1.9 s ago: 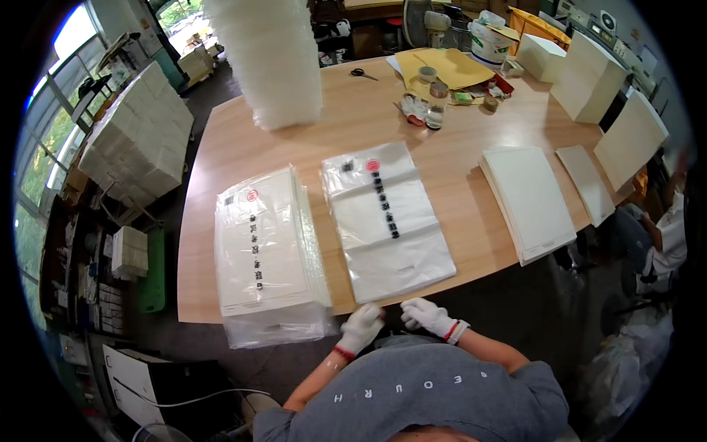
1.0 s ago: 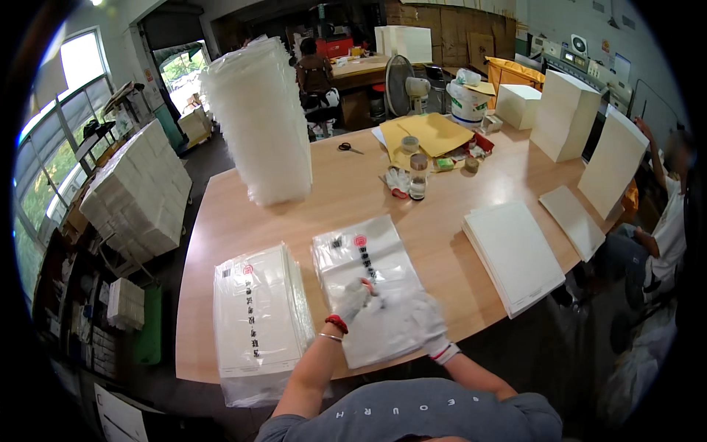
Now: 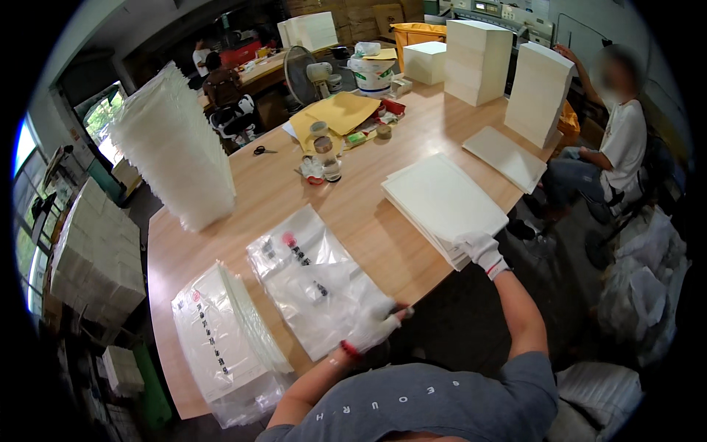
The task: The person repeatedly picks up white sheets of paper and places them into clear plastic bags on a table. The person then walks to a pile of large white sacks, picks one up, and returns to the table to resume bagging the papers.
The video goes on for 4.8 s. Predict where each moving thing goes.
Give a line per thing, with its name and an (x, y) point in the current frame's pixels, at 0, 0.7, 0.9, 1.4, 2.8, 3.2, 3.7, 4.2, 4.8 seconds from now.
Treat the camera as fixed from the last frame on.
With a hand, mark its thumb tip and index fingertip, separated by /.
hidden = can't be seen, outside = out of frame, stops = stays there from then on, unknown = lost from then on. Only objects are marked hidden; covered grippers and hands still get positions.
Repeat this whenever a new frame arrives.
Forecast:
clear printed plastic bag: (313, 278) (313, 278) (310, 277) (334, 263) (345, 312) (217, 325) (215, 338) stops
white paper sheets: (447, 204) (411, 260) (391, 278) (350, 294) (342, 310) (214, 318) (215, 334) stops
left hand: (405, 314)/(408, 310) (401, 335)/(391, 303) (303, 288)/(281, 271) (355, 294)/(353, 279) (338, 380)/(339, 380) (212, 410)/(218, 409) (318, 389)/(316, 386) (341, 316)/(342, 317) (311, 265)/(311, 258)
right hand: (455, 246)/(457, 243) (403, 302)/(402, 292) (406, 321)/(403, 308) (377, 277)/(388, 256) (416, 336)/(413, 333) (289, 369)/(284, 371) (354, 349)/(352, 349) (353, 315)/(349, 317) (328, 292)/(323, 280)

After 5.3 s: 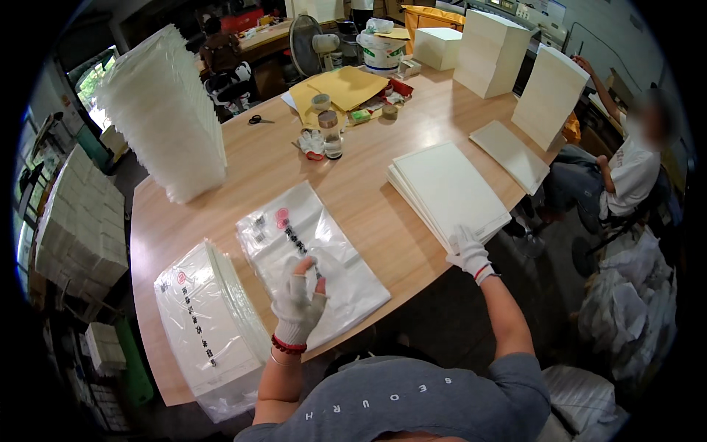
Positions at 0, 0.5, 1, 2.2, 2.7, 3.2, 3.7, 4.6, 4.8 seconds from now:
clear printed plastic bag: (312, 260) (308, 267) (308, 267) (322, 229) (355, 307) (347, 298) (195, 328) stops
white paper sheets: (451, 197) (451, 211) (415, 266) (351, 301) (354, 307) (345, 294) (192, 320) (198, 319) (198, 319)
clear printed plastic bag: hidden hidden hidden (267, 259) (267, 259) (267, 259) (267, 259) (267, 259) (302, 267)
left hand: (323, 283)/(312, 263) (410, 283)/(417, 281) (412, 328)/(403, 301) (301, 279)/(291, 269) (345, 376)/(341, 374) (345, 367)/(345, 364) (194, 395)/(199, 397) (336, 295)/(328, 295) (328, 289)/(324, 289)
right hand: (448, 251)/(454, 227) (442, 261)/(443, 257) (420, 293)/(418, 283) (377, 251)/(375, 232) (421, 345)/(415, 322) (425, 319)/(420, 315) (267, 380)/(265, 383) (380, 329)/(377, 328) (340, 297)/(335, 299)

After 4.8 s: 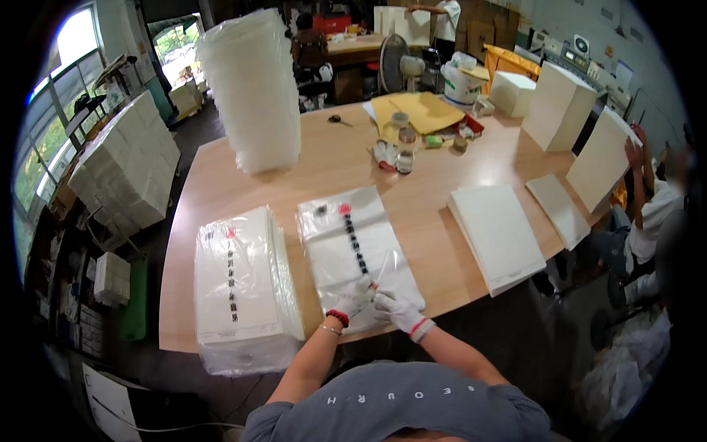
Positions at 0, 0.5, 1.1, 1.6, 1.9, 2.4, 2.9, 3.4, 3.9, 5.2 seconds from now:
clear printed plastic bag: (358, 256) (356, 257) (367, 256) (361, 261) (361, 261) (363, 254) (358, 258) (375, 239) (382, 302) (233, 283)
white paper sheets: (498, 235) (498, 235) (498, 232) (474, 276) (464, 293) (456, 288) (396, 282) (387, 302) (382, 302) (233, 278)
left hand: (371, 286)/(367, 286) (368, 244)/(367, 234) (360, 271)/(356, 249) (446, 309)/(449, 310) (437, 332)/(429, 311) (391, 273)/(392, 258) (421, 285)/(426, 275) (345, 285)/(342, 277) (354, 359)/(350, 359) (247, 375)/(244, 369)
right hand: (380, 296)/(374, 298) (365, 273)/(367, 263) (487, 289)/(496, 265) (459, 321)/(458, 316) (479, 311)/(469, 307) (451, 323)/(456, 311) (423, 287)/(432, 268) (424, 272)/(428, 252) (430, 337)/(435, 311) (320, 351)/(316, 350)

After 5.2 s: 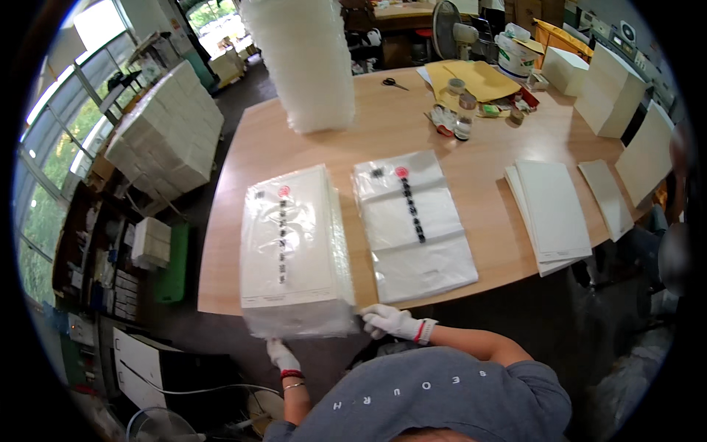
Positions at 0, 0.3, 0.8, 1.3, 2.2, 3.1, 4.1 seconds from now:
clear printed plastic bag: (414, 224) (414, 224) (425, 214) (419, 215) (412, 223) (412, 223) (418, 209)
white paper sheets: (553, 210) (553, 210) (553, 210) (553, 210) (553, 212) (503, 269) (430, 267)
left hand: (287, 337)/(284, 331) (413, 300)/(413, 296) (426, 253)/(420, 255) (428, 209)/(428, 207) (490, 282)/(495, 278) (472, 283)/(474, 252) (391, 247)/(390, 239)
right hand: (369, 317)/(365, 315) (451, 306)/(446, 305) (436, 263)/(431, 268) (428, 239)/(426, 228) (551, 243)/(553, 241) (502, 293)/(502, 286) (467, 240)/(473, 221)

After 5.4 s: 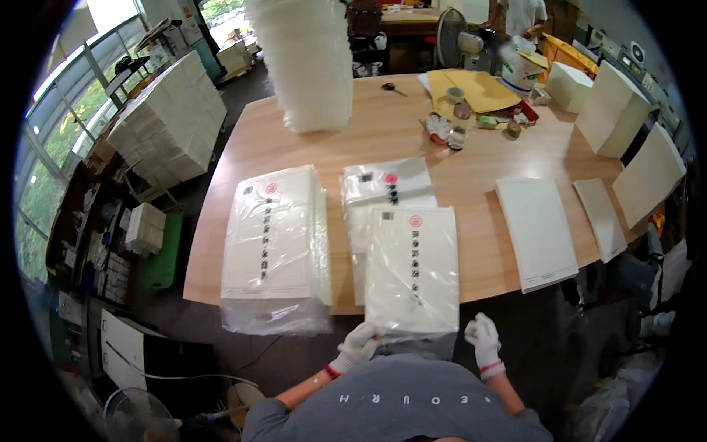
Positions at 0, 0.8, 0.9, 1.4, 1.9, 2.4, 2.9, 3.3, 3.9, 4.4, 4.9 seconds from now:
clear printed plastic bag: (412, 274) (270, 234) stops
white paper sheets: (412, 270) (270, 230) stops
clear printed plastic bag: (381, 199) (381, 199) (381, 199) (403, 223) (399, 226) (406, 219) (408, 230) (408, 230) (401, 231) (413, 226) (412, 217)
white paper sheets: (538, 232) (538, 232) (538, 232) (538, 232) (538, 232) (538, 232) (539, 231) (505, 280) (492, 274) (422, 272) (411, 283)
left hand: (373, 339)/(376, 338) (252, 326)/(255, 320) (303, 338)/(303, 338) (407, 272)/(404, 267) (375, 219)/(379, 216) (411, 229)/(408, 203) (439, 303)/(446, 298) (470, 298)/(471, 298) (423, 247)/(419, 223) (439, 269)/(445, 252) (374, 254)/(372, 245)
right hand: (466, 331)/(462, 323) (329, 334)/(326, 329) (356, 334)/(352, 326) (436, 315)/(430, 312) (430, 269)/(438, 262) (416, 273)/(414, 269) (527, 282)/(536, 271) (505, 308)/(504, 307) (474, 313)/(480, 302) (459, 272)/(471, 263) (451, 265)/(460, 242)

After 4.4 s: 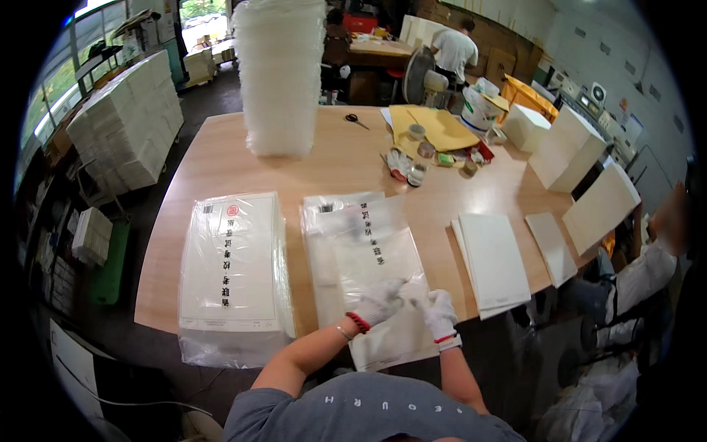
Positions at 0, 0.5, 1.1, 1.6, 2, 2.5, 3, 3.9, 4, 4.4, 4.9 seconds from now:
clear printed plastic bag: (376, 260) (373, 250) (379, 303) (358, 298) (229, 267) (234, 262) stops
white paper sheets: (384, 304) (372, 314) (380, 300) (358, 291) (229, 259) (235, 257) stops
clear printed plastic bag: (320, 260) (320, 260) (320, 260) (320, 260) (320, 260) (320, 260) (370, 258) (372, 259) (376, 259) (364, 265) (364, 265)
white paper sheets: (495, 261) (495, 261) (495, 261) (495, 261) (495, 261) (495, 261) (495, 261) (495, 261) (497, 262) (496, 267) (451, 316)
left hand: (402, 301)/(408, 285) (335, 286)/(333, 277) (332, 360)/(327, 359) (313, 369)/(315, 370) (178, 332)/(180, 334) (361, 332)/(359, 323) (368, 286)/(364, 285) (381, 266)/(378, 242) (381, 270)/(380, 246) (450, 324)/(453, 324) (424, 346)/(426, 327)
right hand: (421, 303)/(432, 294) (411, 296)/(419, 274) (421, 362)/(423, 347) (390, 340)/(383, 332) (274, 348)/(269, 349) (391, 347)/(386, 346) (377, 295)/(371, 293) (451, 311)/(458, 294) (472, 312)/(483, 291) (484, 303)/(486, 300) (461, 330)/(450, 325)

